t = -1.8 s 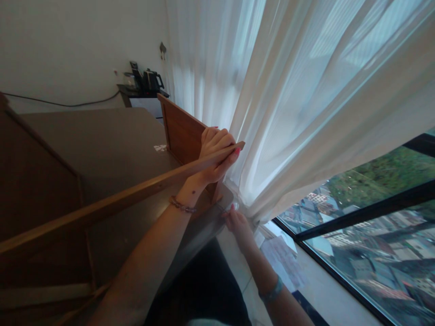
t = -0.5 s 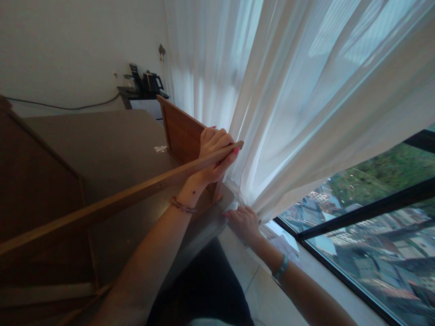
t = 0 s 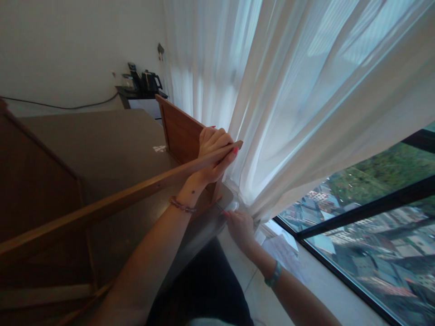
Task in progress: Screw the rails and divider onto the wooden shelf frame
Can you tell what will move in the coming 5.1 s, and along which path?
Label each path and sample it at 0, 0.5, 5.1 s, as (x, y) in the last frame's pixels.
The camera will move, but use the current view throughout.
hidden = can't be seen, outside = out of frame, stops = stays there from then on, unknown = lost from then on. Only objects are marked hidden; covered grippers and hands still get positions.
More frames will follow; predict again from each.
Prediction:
wooden shelf frame with three panels: (82, 215) (65, 220) hidden

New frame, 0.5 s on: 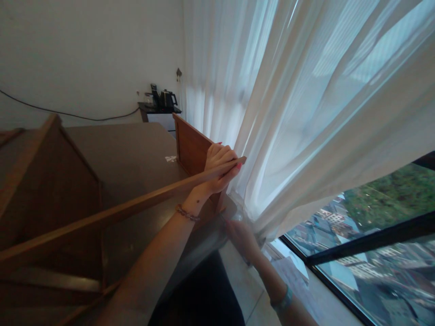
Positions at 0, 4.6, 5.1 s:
wooden shelf frame with three panels: (95, 217) hidden (105, 214)

